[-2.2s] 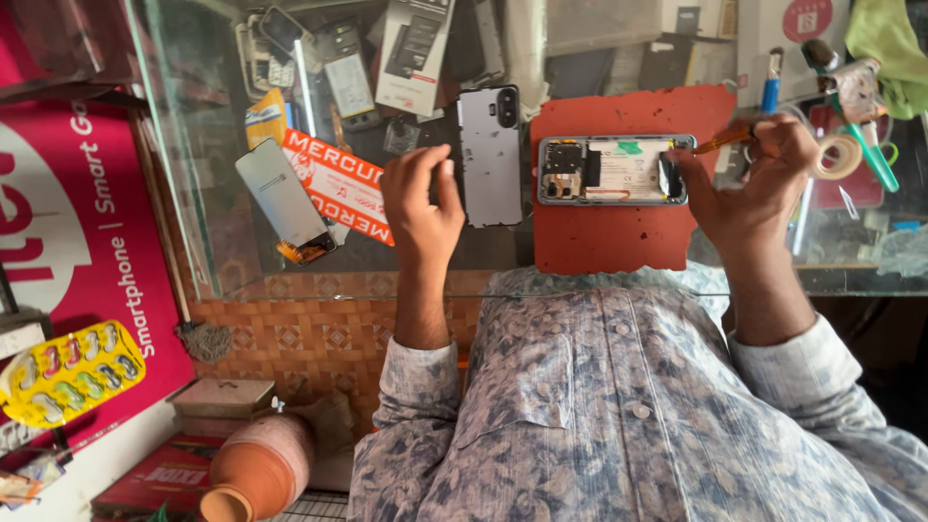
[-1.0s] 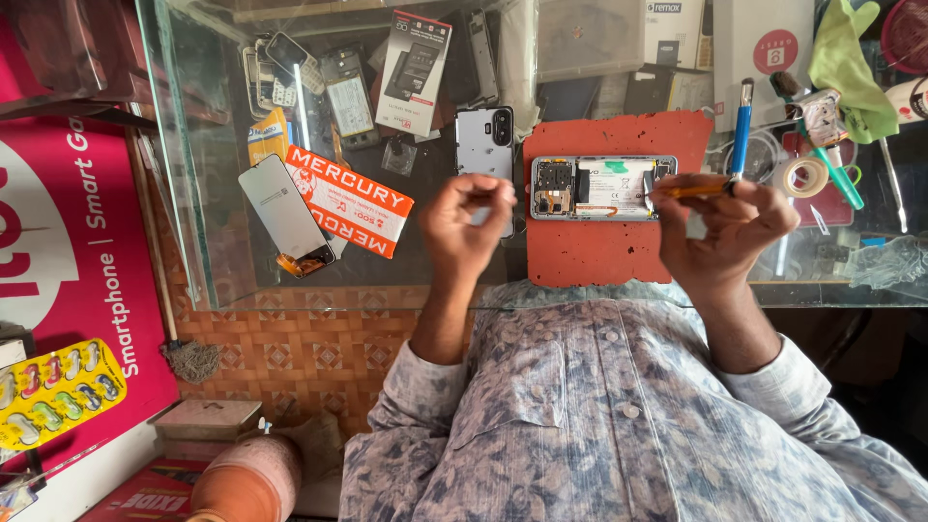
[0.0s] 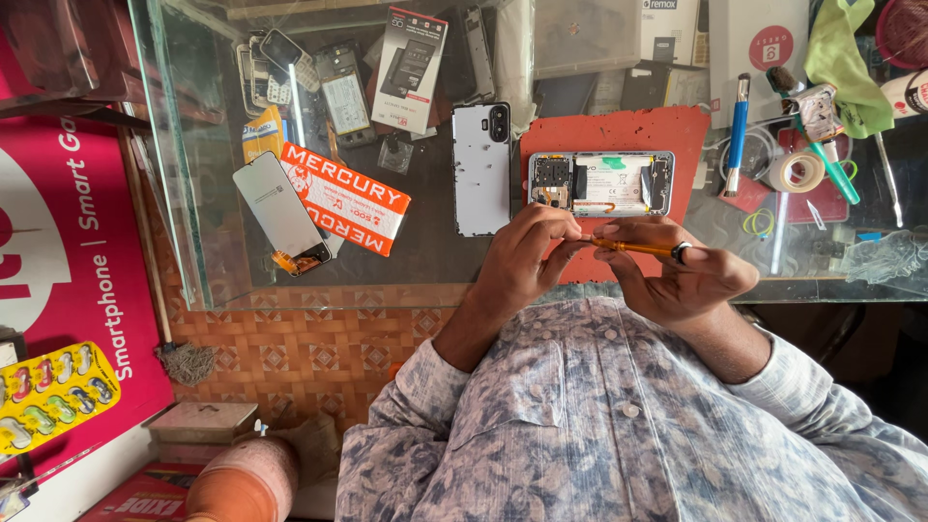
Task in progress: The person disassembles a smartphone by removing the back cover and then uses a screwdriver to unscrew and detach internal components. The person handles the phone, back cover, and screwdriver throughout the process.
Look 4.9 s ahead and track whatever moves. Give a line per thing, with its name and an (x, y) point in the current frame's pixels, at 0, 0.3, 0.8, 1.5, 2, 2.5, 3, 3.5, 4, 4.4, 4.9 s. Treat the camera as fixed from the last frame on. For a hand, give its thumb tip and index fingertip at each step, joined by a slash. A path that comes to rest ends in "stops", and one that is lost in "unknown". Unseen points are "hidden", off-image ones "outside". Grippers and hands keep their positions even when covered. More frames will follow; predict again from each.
orange precision screwdriver: (638, 248) (600, 227) (581, 169) (589, 171) (583, 165) (584, 165) (581, 158) (595, 162) (614, 180) (610, 186) (586, 145)
left hand: (585, 245)/(571, 233) (579, 218)/(570, 208) (543, 193)/(563, 169) (545, 193)/(562, 172) (423, 151)/(417, 144) (426, 142)/(417, 144) (519, 173)/(506, 167) (551, 192)/(520, 189) (561, 192)/(521, 188) (565, 195)/(529, 193) (562, 174)/(550, 151)
right hand: (610, 248)/(682, 250) (590, 232)/(620, 218) (591, 178)/(603, 160) (579, 180)/(607, 163) (567, 179)/(597, 158) (574, 174)/(603, 146) (574, 171)/(602, 138) (579, 175)/(603, 157) (597, 192)/(655, 166) (594, 195)/(643, 171) (594, 156)/(609, 135)

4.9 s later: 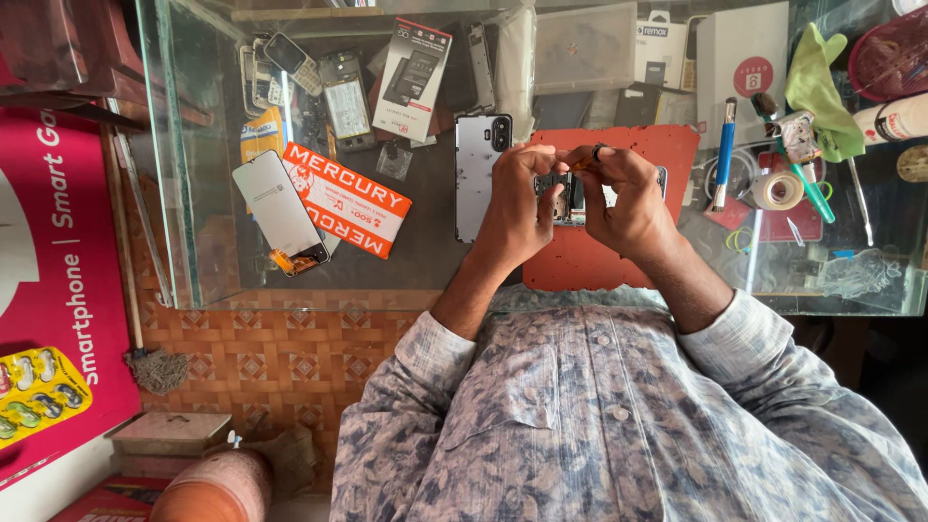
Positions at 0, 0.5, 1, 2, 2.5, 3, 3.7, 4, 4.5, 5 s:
orange precision screwdriver: (581, 161) (582, 160) (596, 155) (585, 159) (584, 157) (586, 158) (584, 198) (577, 201) (583, 201) (555, 167)
left hand: (556, 188)/(546, 165) (548, 188)/(554, 152) (471, 177)/(472, 153) (456, 177)/(449, 175) (472, 181)/(465, 167) (533, 206)/(508, 185) (543, 213)/(506, 202) (543, 210)/(507, 200) (542, 206)/(506, 197) (541, 182)/(512, 159)
right hand: (588, 172)/(605, 153) (588, 170)/(605, 153) (569, 154)/(615, 127) (567, 167)/(596, 150) (570, 164)/(597, 141) (573, 163)/(595, 150) (569, 212)/(620, 195) (562, 214)/(608, 197) (570, 210)/(613, 195) (561, 178)/(573, 159)

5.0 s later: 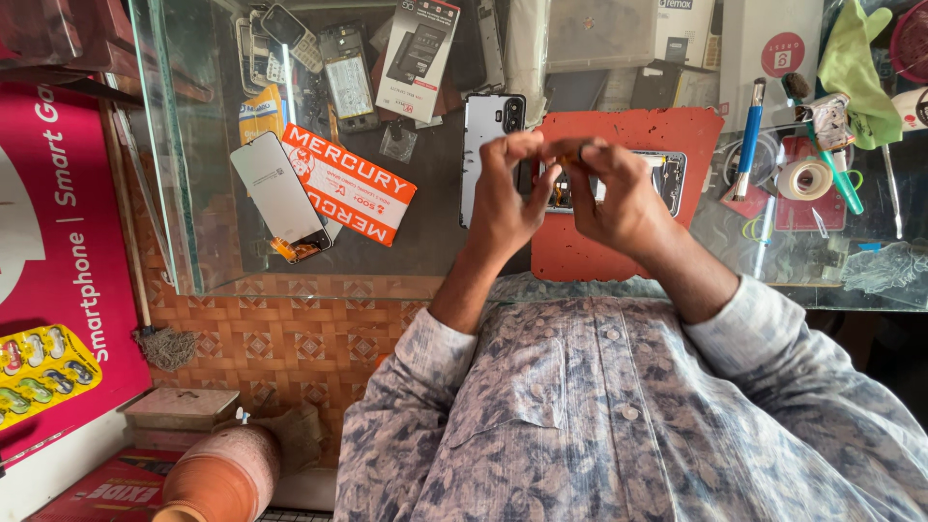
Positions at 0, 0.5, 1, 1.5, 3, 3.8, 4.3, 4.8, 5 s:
orange precision screwdriver: (568, 152) (561, 141) (555, 145) (564, 141) (613, 206) (597, 208) (561, 182) stops
left hand: (552, 168)/(522, 144) (523, 166)/(529, 134) (442, 156)/(444, 135) (468, 151)/(463, 151) (555, 215)/(522, 183) (553, 212)/(521, 183) (530, 198)/(518, 171) (521, 207)/(520, 175) (511, 197)/(513, 174)
right hand: (574, 164)/(589, 144) (570, 154)/(582, 132) (538, 155)/(563, 125) (536, 147)/(567, 120) (587, 211)/(659, 200) (579, 217)/(633, 203) (559, 186)/(569, 173) (558, 191)/(565, 177) (544, 198)/(569, 178)

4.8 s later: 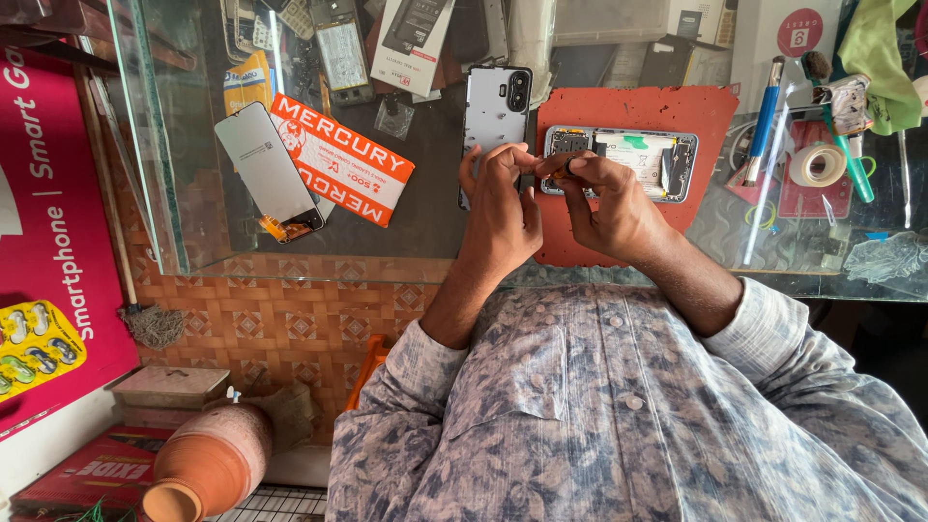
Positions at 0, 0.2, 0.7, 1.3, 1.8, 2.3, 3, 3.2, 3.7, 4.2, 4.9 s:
orange precision screwdriver: (563, 171) (563, 171) (574, 172) (570, 186) (573, 184) (563, 178) (609, 226) (593, 231) (577, 236) (715, 195) (703, 198)
left hand: (526, 194)/(526, 160) (516, 183)/(519, 159) (498, 125)/(495, 115) (511, 128)/(506, 125) (500, 134)/(496, 129) (509, 193)/(484, 174) (563, 221)/(534, 204) (561, 220)/(531, 203) (562, 225)/(536, 205) (641, 204)/(676, 174) (636, 205)/(672, 181)
right hand: (565, 178)/(575, 163) (550, 185)/(578, 164) (545, 175)/(577, 145) (547, 181)/(572, 152) (556, 188)/(578, 162) (548, 187)/(573, 169) (586, 233)/(640, 225) (574, 232)/(609, 229) (585, 245)/(601, 245) (702, 205)/(755, 200) (692, 205)/(749, 201)

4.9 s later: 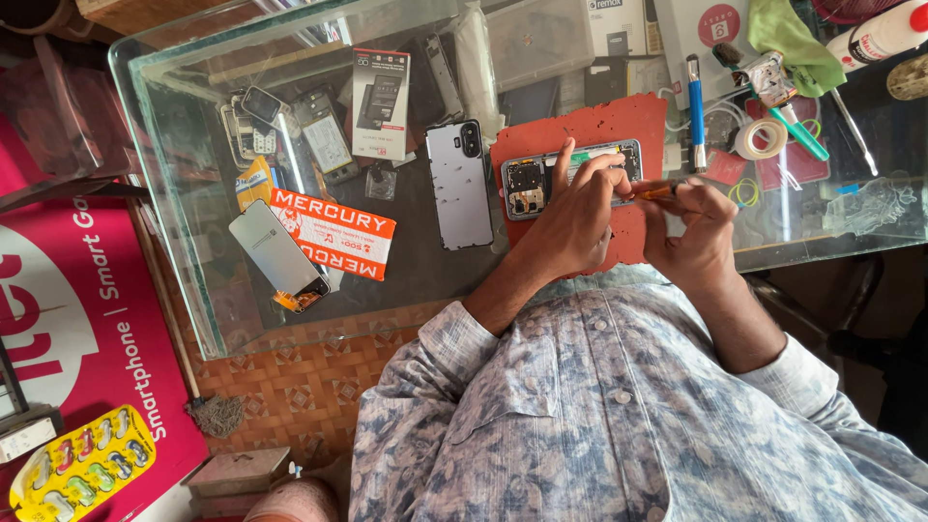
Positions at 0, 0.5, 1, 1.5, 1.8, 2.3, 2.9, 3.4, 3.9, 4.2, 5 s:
orange precision screwdriver: (652, 193) (644, 188) (641, 193) (647, 193) (645, 187) (658, 185) (649, 185) (644, 187) (644, 187) (646, 192) (597, 263)
left hand: (599, 211)/(622, 184) (610, 212)/(599, 170) (452, 172)/(449, 162) (456, 167)/(450, 170) (457, 161)/(446, 168) (453, 164)/(442, 169) (438, 165)/(435, 162) (447, 158)/(442, 159) (449, 148)/(440, 145) (458, 181)/(438, 174) (548, 272)/(509, 259)
right hand: (649, 200)/(691, 187) (635, 202)/(674, 182) (633, 212)/(676, 190) (632, 205)/(678, 185) (635, 207)/(676, 185) (636, 192)/(685, 174) (645, 196)/(676, 178) (641, 194)/(675, 180) (635, 195)/(668, 177) (646, 196)/(672, 183) (578, 270)/(637, 260)

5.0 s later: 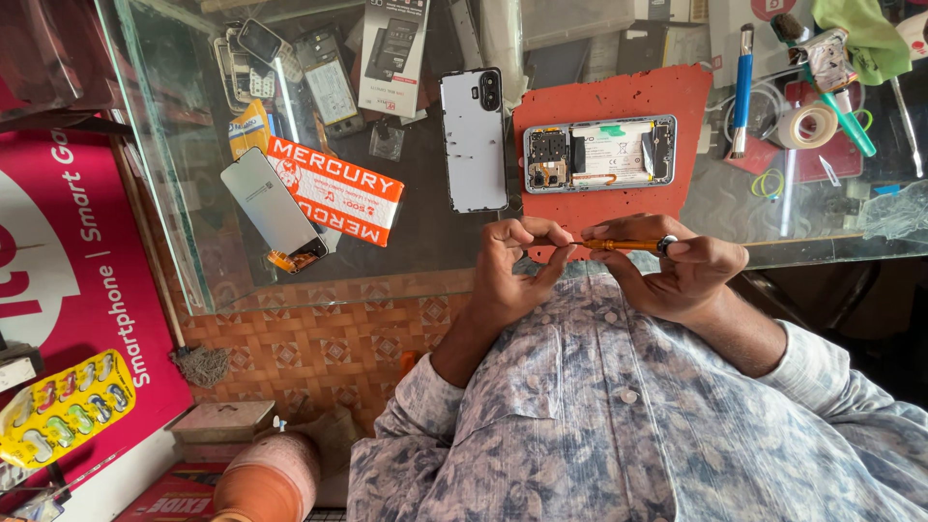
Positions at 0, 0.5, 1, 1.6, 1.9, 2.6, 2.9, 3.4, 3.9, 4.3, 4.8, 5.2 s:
orange precision screwdriver: (626, 245) (611, 250) (565, 181) (562, 182) (556, 183) (541, 176) (538, 174) (538, 177) (542, 181) (630, 180) (629, 185) (700, 106)
left hand: (567, 251)/(529, 234) (565, 250)/(532, 237) (541, 205)/(519, 179) (531, 204)/(520, 183) (448, 174)/(442, 156) (496, 139)/(488, 144) (496, 127)/(488, 132) (484, 157)/(464, 146) (501, 176)/(467, 161) (568, 192)/(541, 177) (597, 181)/(579, 156) (641, 135)/(660, 100)
right hand: (603, 251)/(674, 245) (597, 258)/(647, 249) (567, 191)/(577, 179) (555, 192)/(569, 171) (541, 192)/(560, 171) (541, 196)/(543, 177) (544, 196)/(545, 178) (539, 196)/(550, 174) (543, 197)/(550, 182) (609, 195)/(680, 176) (627, 192)/(656, 180) (691, 120)/(739, 94)

